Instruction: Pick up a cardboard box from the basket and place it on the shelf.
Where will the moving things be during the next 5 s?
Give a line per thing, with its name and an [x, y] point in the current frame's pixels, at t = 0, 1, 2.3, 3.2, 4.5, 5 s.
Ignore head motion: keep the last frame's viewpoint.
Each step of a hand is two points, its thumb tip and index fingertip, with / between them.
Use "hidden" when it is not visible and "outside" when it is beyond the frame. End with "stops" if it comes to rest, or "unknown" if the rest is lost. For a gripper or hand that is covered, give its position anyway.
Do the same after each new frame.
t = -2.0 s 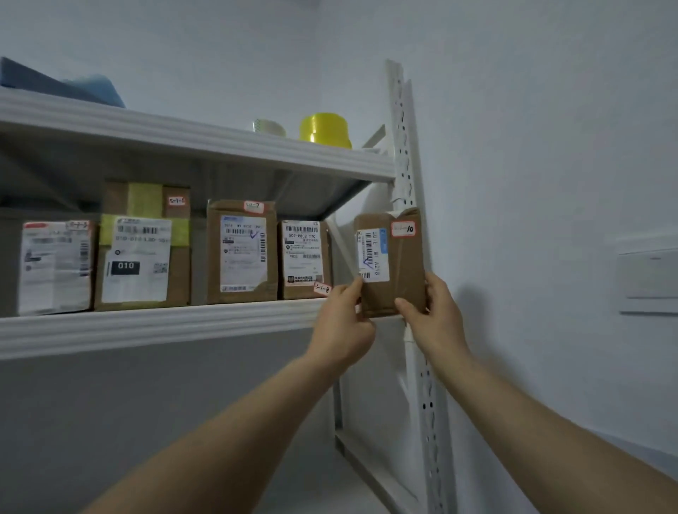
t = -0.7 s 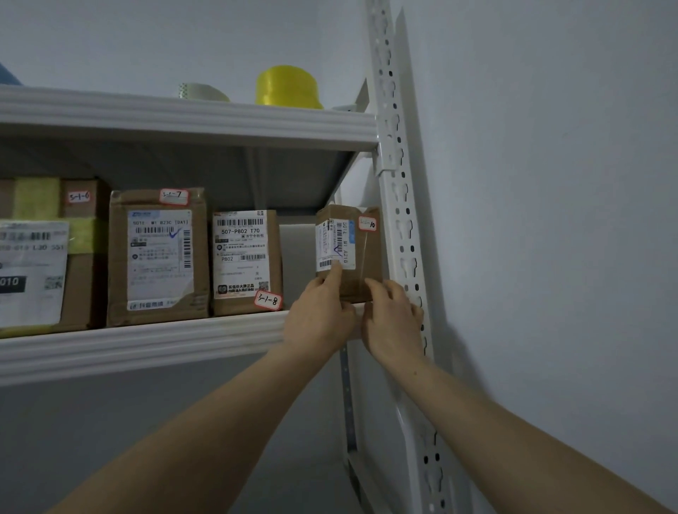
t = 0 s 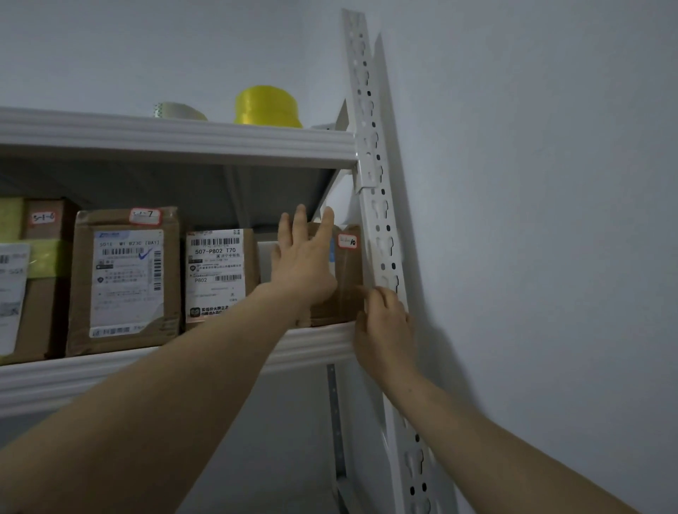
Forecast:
small brown box with blue and white label: [335, 273] [333, 273] [310, 271] stops
left hand: [323, 273]/[325, 203] [322, 278]/[324, 209] [339, 354]/[338, 278] unknown
right hand: [363, 310]/[355, 285] [346, 314]/[332, 291] [352, 367]/[388, 321] unknown

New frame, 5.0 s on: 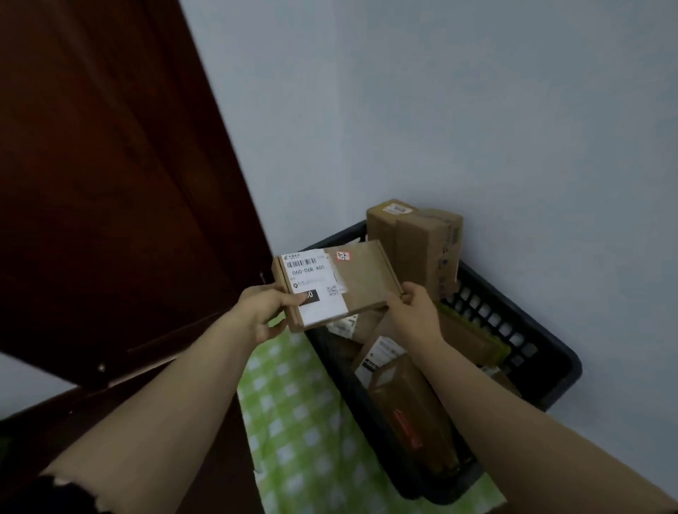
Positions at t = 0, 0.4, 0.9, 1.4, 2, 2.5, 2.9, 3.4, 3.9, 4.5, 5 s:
wide flat cardboard box with 060 label: [337, 283] [181, 307] outside outside hidden hidden hidden hidden hidden hidden hidden
left hand: [306, 302]/[300, 287] [117, 363]/[121, 320] outside outside unknown
right hand: [389, 290]/[404, 281] [259, 285]/[269, 272] outside/[8, 314] outside outside unknown

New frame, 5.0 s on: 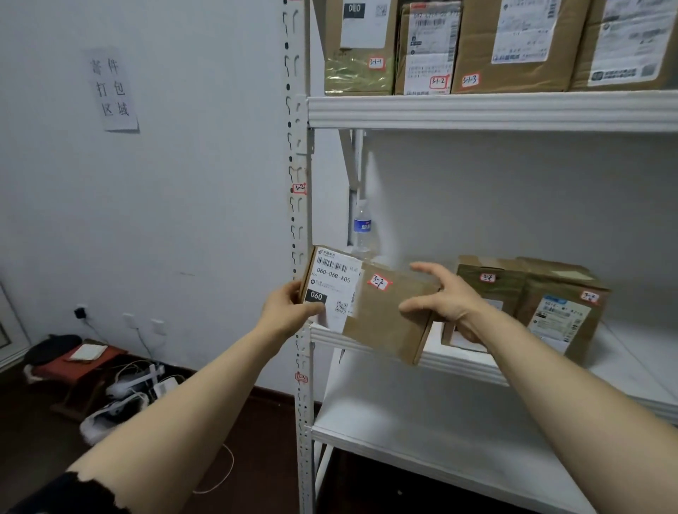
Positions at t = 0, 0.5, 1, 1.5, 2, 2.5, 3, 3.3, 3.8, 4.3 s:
wide flat cardboard box with 060 label: [369, 304] [368, 305] [359, 306] [357, 307] [356, 307] [361, 305] [345, 307] [345, 307] hidden hidden
left hand: [320, 309]/[320, 288] [317, 296]/[314, 269] [326, 287]/[341, 279] [323, 287]/[336, 279] [314, 290]/[332, 286] [332, 301]/[337, 277] [410, 424]/[413, 387] outside unknown
right hand: [397, 311]/[407, 272] [389, 309]/[392, 281] [380, 310]/[382, 287] [378, 308]/[373, 281] [372, 309]/[378, 277] [374, 305]/[387, 273] [442, 433]/[486, 407] outside unknown

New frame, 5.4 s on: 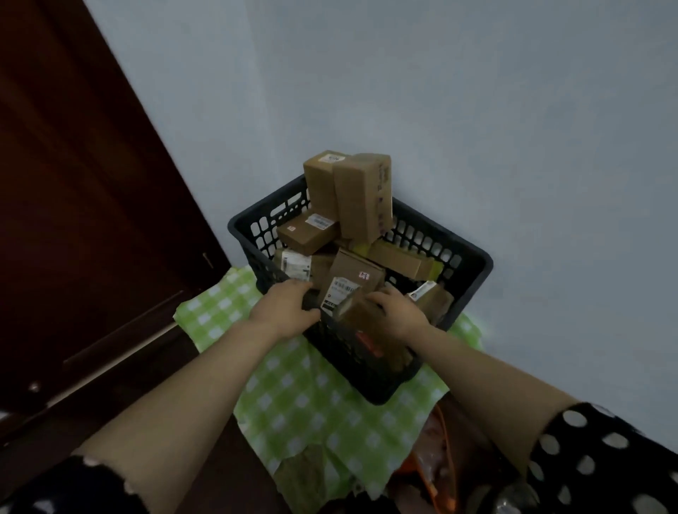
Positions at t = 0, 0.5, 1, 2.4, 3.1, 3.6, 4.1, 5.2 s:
cardboard box with blue-cornered white label: [371, 331] [370, 329] [381, 327] [119, 114] [31, 166] outside outside hidden
left hand: [322, 307]/[318, 288] [331, 300]/[321, 296] [327, 296]/[321, 290] [22, 152]/[82, 164] outside outside outside unknown
right hand: [375, 311]/[361, 293] [346, 319]/[356, 298] [348, 301]/[378, 275] [170, 141]/[168, 134] [103, 174]/[113, 132] [56, 157]/[45, 109] outside unknown

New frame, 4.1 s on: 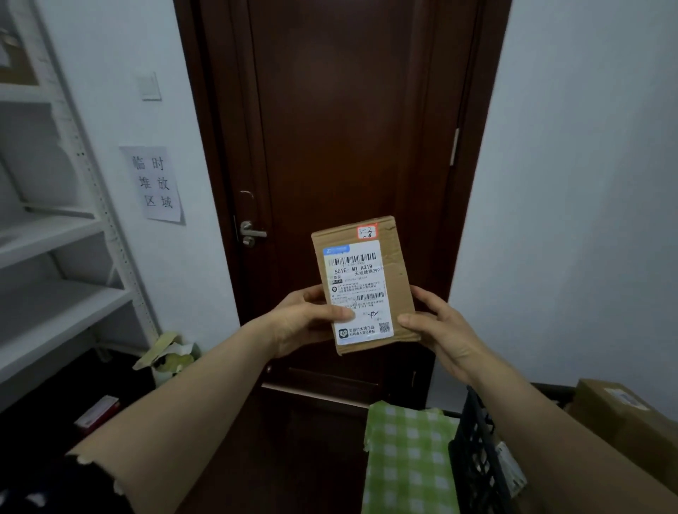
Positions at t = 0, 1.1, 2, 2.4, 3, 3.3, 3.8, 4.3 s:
cardboard box with blue-cornered white label: [366, 284] outside outside outside outside outside stops
left hand: [352, 320]/[350, 296] outside outside outside outside outside outside outside
right hand: [398, 324]/[402, 289] outside outside outside outside outside outside outside

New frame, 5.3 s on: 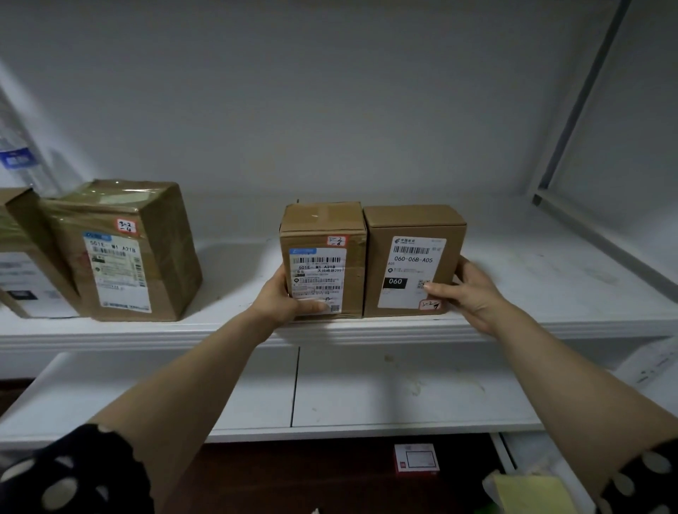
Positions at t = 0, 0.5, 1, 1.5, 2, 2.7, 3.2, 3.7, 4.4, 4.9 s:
upright brown box with 060 label: [413, 261] [411, 260] [398, 261] [398, 261] hidden hidden hidden hidden hidden hidden
left hand: [325, 313]/[313, 275] [322, 319]/[301, 276] [278, 355]/[251, 308] outside unknown
right hand: [423, 292]/[429, 259] [414, 295]/[438, 264] [416, 392]/[463, 366] outside unknown

